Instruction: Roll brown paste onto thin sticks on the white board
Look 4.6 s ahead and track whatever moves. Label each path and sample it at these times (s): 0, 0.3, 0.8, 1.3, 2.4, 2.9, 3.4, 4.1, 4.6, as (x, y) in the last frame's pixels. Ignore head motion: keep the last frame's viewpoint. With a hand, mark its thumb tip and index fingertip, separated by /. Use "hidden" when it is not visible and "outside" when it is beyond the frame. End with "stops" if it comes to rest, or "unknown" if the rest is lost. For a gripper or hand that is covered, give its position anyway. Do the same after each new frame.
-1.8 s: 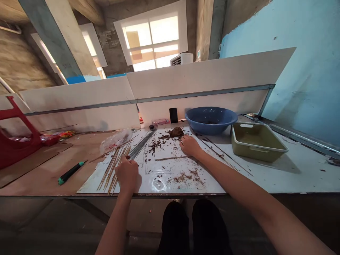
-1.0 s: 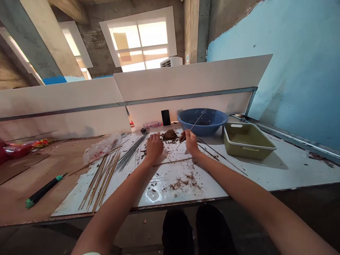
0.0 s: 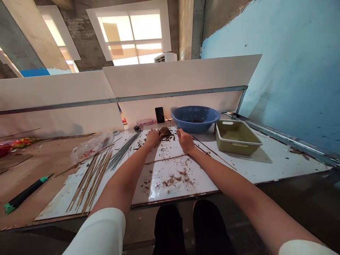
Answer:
small piece of brown paste: hidden hidden (159, 133) (155, 131) (157, 143) (156, 142) (156, 141) (159, 142) (159, 144)
left hand: (163, 134)/(159, 133) (161, 136)/(159, 134) (161, 135)/(160, 136) (159, 125)/(158, 131) (157, 131)/(153, 141) (156, 132)/(153, 140) (153, 130)/(154, 140) (162, 133)/(159, 138) (158, 130)/(156, 141)

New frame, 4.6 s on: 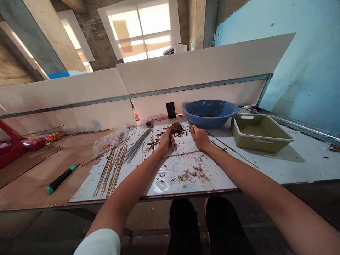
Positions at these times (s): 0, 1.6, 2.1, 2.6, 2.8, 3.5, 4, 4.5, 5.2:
thin gray stick: (189, 123) hidden hidden hidden hidden (178, 137) (183, 132) (191, 129) (193, 127)
small piece of brown paste: (172, 138) hidden hidden hidden hidden (168, 138) (160, 137) (161, 138) (162, 139)
left hand: (171, 125)/(169, 136) (169, 126)/(176, 124) (162, 123)/(170, 122) unknown
right hand: (190, 127)/(190, 131) (166, 130)/(165, 121) (158, 137)/(159, 121) (158, 140)/(160, 122) (158, 132)/(158, 115) (177, 137)/(180, 138) (183, 135)/(182, 136) (189, 129)/(195, 138) (193, 129)/(195, 135)

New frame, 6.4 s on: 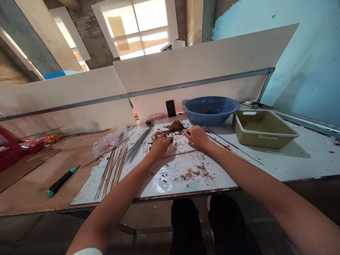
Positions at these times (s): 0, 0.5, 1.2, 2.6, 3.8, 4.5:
thin gray stick: (184, 132) (177, 142) (178, 143) (177, 143) stops
left hand: (172, 143)/(175, 140) (174, 142)/(174, 141) (174, 142)/(174, 141) (174, 141)/(175, 142) (163, 138)/(165, 131) (164, 139)/(166, 133)
right hand: (184, 132)/(188, 136) (174, 143)/(172, 137) (174, 143)/(171, 139) (175, 142)/(174, 141) (175, 147)/(175, 139) (171, 148)/(175, 139)

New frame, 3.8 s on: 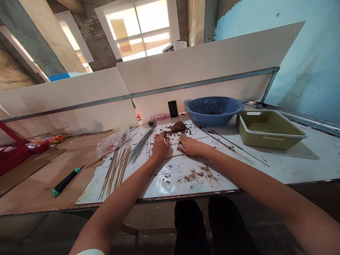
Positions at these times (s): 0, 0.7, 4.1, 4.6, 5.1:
thin gray stick: (177, 145) (178, 143) (181, 141) (183, 141) (184, 143)

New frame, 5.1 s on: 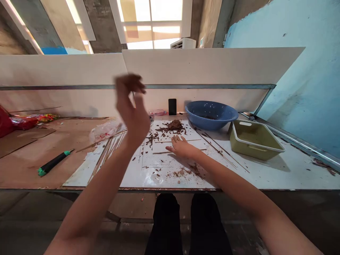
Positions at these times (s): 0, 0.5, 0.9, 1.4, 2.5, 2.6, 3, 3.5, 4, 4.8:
thin gray stick: (177, 142) (175, 140) (175, 142) (171, 142) stops
left hand: (146, 98)/(153, 94) (154, 131)/(158, 128) (154, 131)/(158, 129) (164, 135)/(167, 133) (170, 140)/(173, 136) (170, 140)/(173, 135) (170, 139)/(170, 139) (166, 134)/(164, 139) (167, 134)/(163, 141) (164, 133)/(165, 131)
right hand: (165, 148)/(169, 139) (165, 147)/(169, 137) (168, 150)/(171, 143) (174, 143)/(172, 143) (173, 139)/(171, 137) (173, 140)/(171, 138) stops

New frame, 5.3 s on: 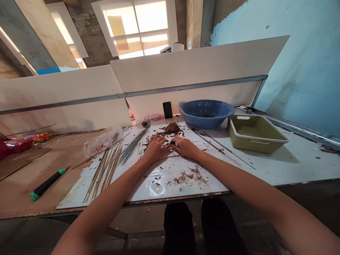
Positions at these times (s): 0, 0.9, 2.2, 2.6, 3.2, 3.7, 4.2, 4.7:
left hand: (168, 144)/(168, 143) (168, 143)/(168, 145) (167, 143)/(168, 145) (167, 143)/(168, 144) (168, 143)/(168, 146) (165, 142)/(166, 144) (163, 141)/(166, 140) (158, 141)/(162, 137)
right hand: (171, 146)/(170, 144) (171, 144)/(170, 145) (171, 144)/(171, 144) (173, 144)/(171, 143) (172, 144)/(171, 145) (172, 144)/(171, 144) (173, 143)/(172, 143) (164, 150)/(168, 140)

